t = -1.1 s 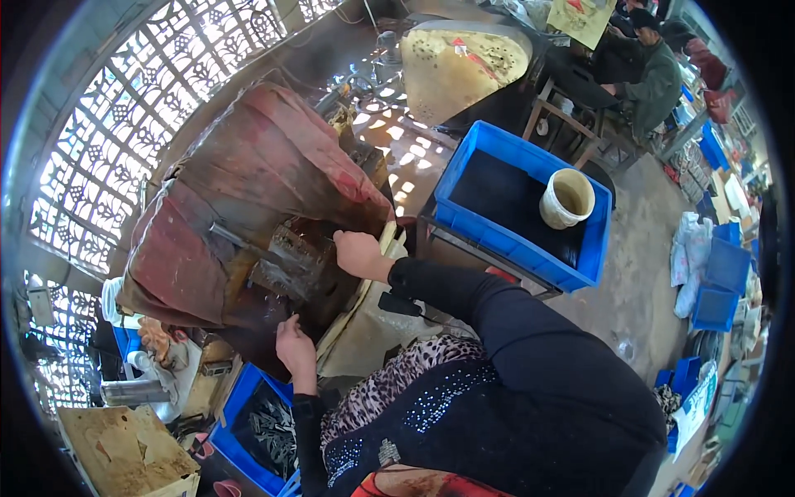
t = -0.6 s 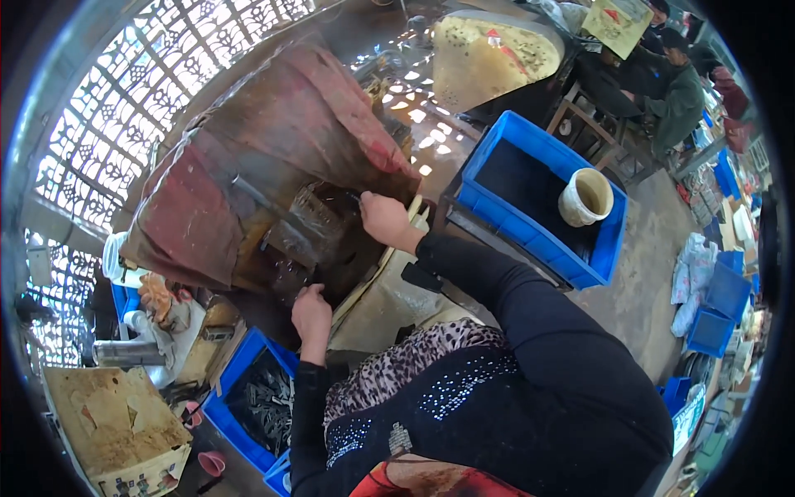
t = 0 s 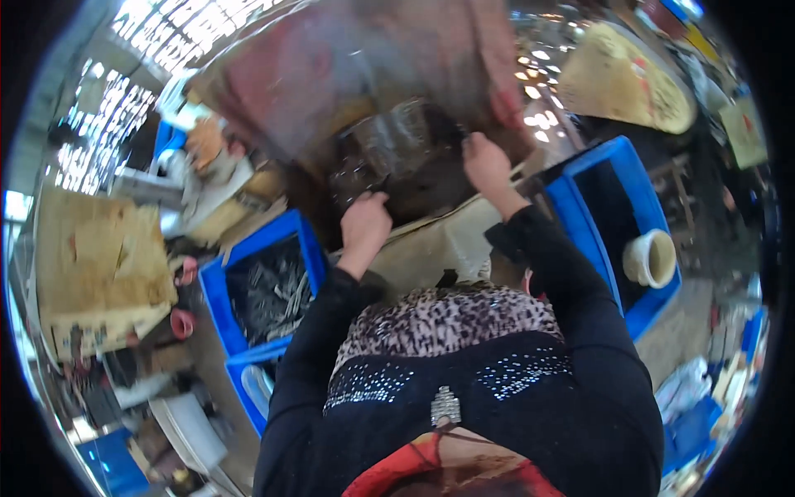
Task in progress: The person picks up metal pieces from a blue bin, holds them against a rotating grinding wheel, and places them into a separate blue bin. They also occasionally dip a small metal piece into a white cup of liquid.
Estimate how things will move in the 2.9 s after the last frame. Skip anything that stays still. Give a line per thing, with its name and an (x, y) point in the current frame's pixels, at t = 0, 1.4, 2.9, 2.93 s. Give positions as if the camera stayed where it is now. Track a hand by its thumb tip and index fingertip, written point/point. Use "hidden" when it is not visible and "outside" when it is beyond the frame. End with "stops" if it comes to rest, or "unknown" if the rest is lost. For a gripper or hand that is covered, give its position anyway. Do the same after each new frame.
small dark metal piece: (462, 132) (301, 39) stops
left hand: (377, 207)/(383, 202) (386, 217)/(393, 213) (390, 222)/(398, 221) (390, 222)/(398, 221)
right hand: (465, 143)/(473, 147) (311, 45)/(322, 40) stops

